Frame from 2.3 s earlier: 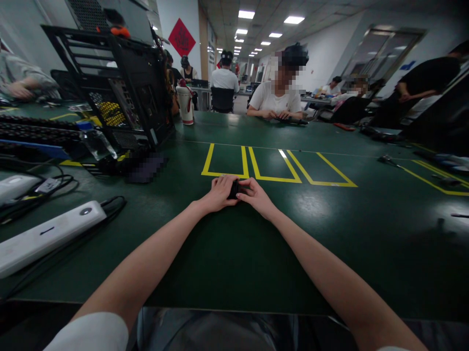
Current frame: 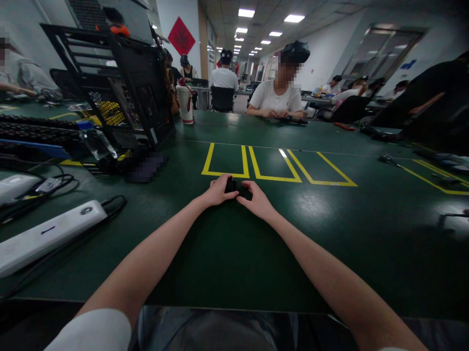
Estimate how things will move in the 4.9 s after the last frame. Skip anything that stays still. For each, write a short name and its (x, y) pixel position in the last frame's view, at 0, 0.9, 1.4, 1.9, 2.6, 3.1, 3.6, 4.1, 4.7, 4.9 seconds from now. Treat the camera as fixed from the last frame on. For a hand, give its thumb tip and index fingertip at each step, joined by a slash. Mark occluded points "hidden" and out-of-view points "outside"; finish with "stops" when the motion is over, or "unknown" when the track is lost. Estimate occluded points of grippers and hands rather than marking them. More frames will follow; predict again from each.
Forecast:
black round container: (231, 185) (232, 216) (192, 349) (73, 267) (101, 261) (229, 194) (237, 185) (235, 188) stops
black round lid: (245, 192) (244, 225) (216, 329) (371, 255) (345, 258) (250, 207) (242, 183) stops
left hand: (238, 193)/(235, 178) (242, 230)/(240, 197) outside (93, 258)/(101, 241) (114, 256)/(115, 242) (233, 203)/(235, 180) (242, 194)/(242, 174) (240, 198)/(243, 177) stops
right hand: (239, 197)/(242, 183) (242, 234)/(236, 215) outside/(204, 311) (353, 253)/(361, 241) (346, 254)/(344, 247) (247, 210)/(244, 205) (240, 183)/(239, 178) (240, 190)/(241, 182) stops

